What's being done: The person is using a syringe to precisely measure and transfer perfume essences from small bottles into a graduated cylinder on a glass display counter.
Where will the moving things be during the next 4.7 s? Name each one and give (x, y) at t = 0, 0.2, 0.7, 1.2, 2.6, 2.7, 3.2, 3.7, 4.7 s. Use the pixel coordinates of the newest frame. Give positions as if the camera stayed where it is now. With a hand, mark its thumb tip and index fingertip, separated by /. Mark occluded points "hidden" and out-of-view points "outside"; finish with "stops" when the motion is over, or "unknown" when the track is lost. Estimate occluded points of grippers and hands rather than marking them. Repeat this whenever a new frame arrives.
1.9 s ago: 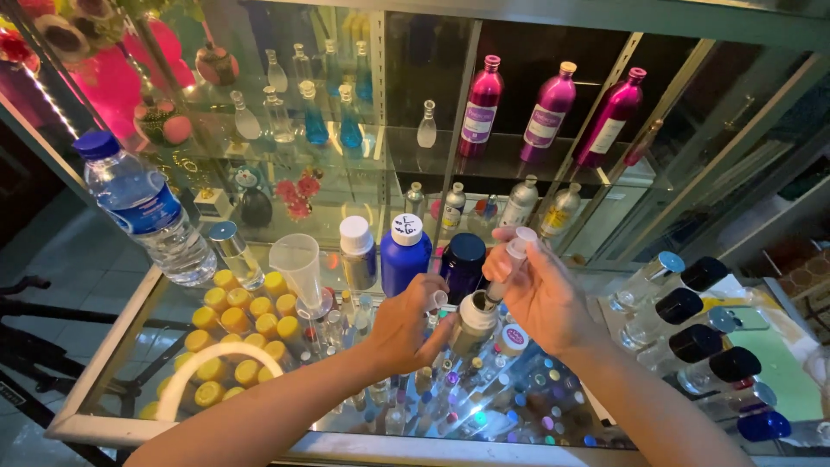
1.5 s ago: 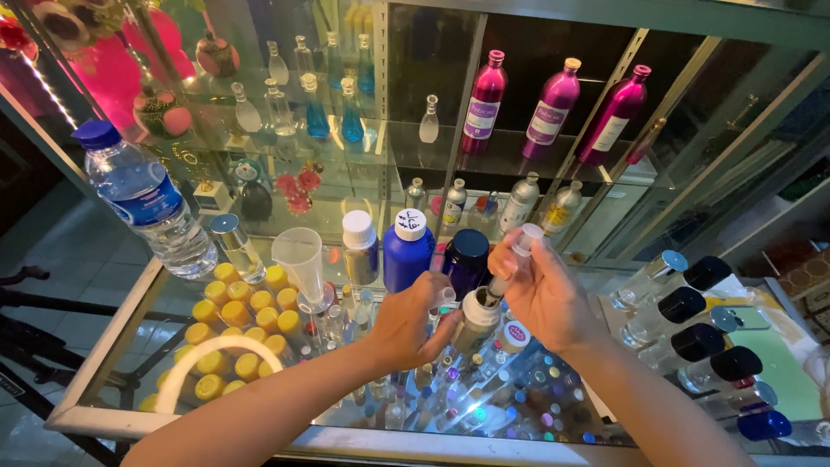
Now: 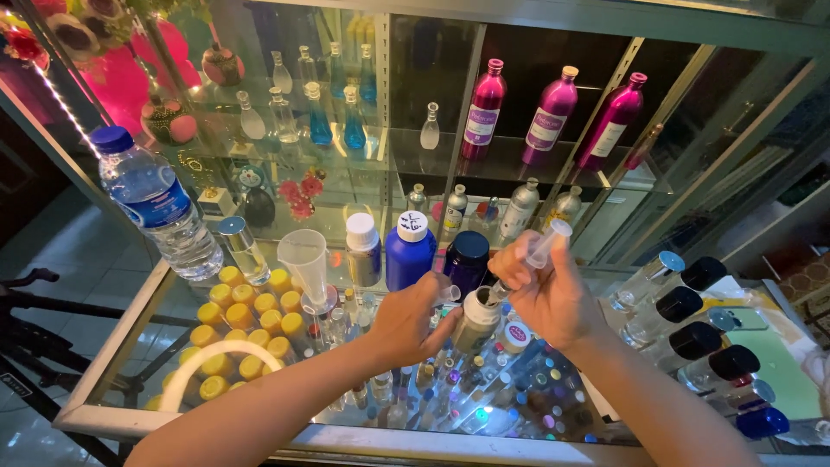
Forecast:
clear plastic syringe with needle: (529, 262) (529, 262) (532, 259) (577, 236) (595, 251) stops
right hand: (563, 237)/(519, 259) (567, 236)/(523, 257) (579, 231)/(530, 253) (661, 211)/(584, 232) (675, 212)/(614, 259) (675, 212)/(612, 259) (673, 215)/(613, 261) stops

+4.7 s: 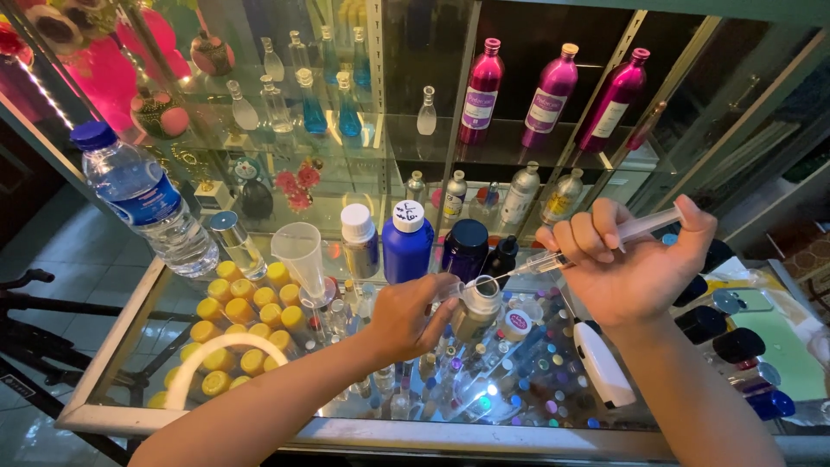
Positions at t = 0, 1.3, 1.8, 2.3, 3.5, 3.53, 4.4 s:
right hand: (685, 201)/(619, 251) (680, 203)/(619, 252) (679, 202)/(618, 251) (677, 203)/(619, 253) (672, 204)/(619, 253) stops

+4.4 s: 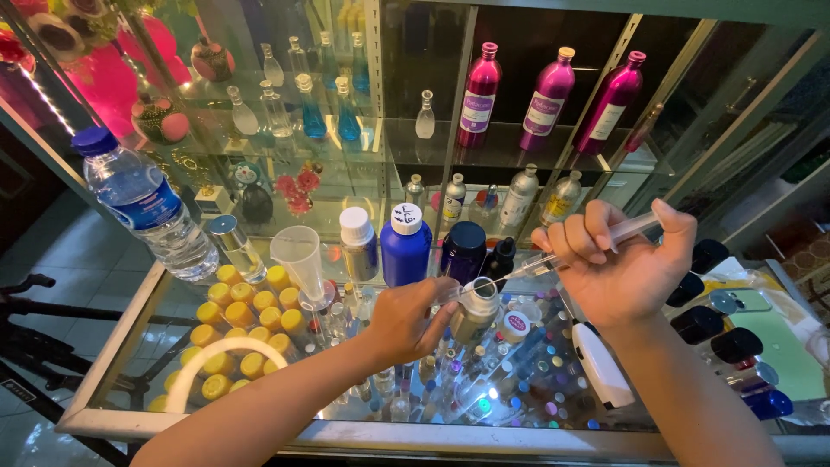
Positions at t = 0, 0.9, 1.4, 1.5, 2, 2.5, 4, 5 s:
right hand: (661, 206)/(611, 253) (656, 204)/(611, 252) (649, 203)/(608, 251) (648, 204)/(608, 251) (648, 204)/(608, 252) (646, 206)/(607, 251) (634, 204)/(587, 220) (633, 209)/(591, 220)

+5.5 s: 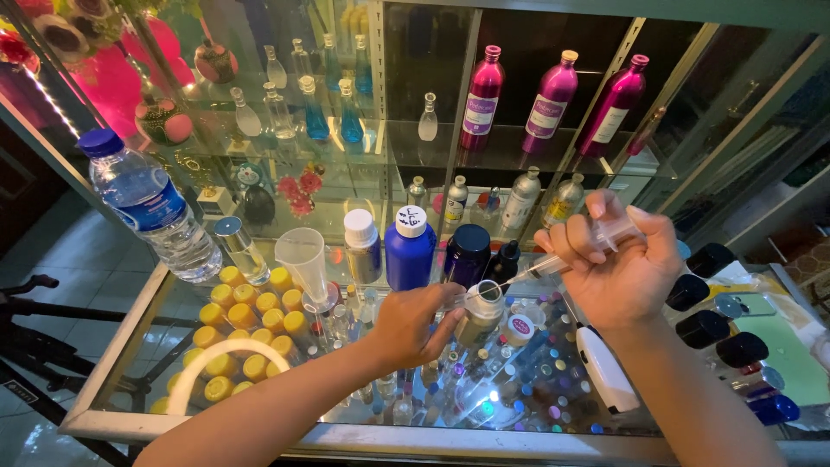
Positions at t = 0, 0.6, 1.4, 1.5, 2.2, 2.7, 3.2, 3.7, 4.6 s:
clear plastic syringe with needle: (580, 249) (579, 251) (646, 248) (700, 260) (524, 379) (549, 367) (578, 296) (537, 279) (525, 278)
narrow plastic graduated cylinder: (454, 306) (454, 306) (448, 295) (444, 291) (456, 337) (507, 346) (541, 261) (507, 252) (498, 257)
conical clear plastic measuring cup: (306, 267) (306, 267) (306, 267) (306, 267) (306, 267) (306, 267) (306, 267) (370, 297) (434, 304)
left hand: (460, 314)/(460, 295) (460, 314)/(460, 295) (450, 303)/(455, 283) (447, 299)/(452, 281) (464, 354)/(465, 330) (429, 353)/(426, 270) (348, 275)/(302, 195) (398, 312)/(391, 272) (463, 336)/(444, 284)
right hand: (636, 216)/(598, 226) (631, 219)/(599, 227) (740, 212)/(685, 226) outside/(750, 235) (475, 395)/(464, 355) (496, 369)/(487, 359) (520, 285)/(535, 264) (500, 281)/(505, 237) (502, 266)/(496, 255)

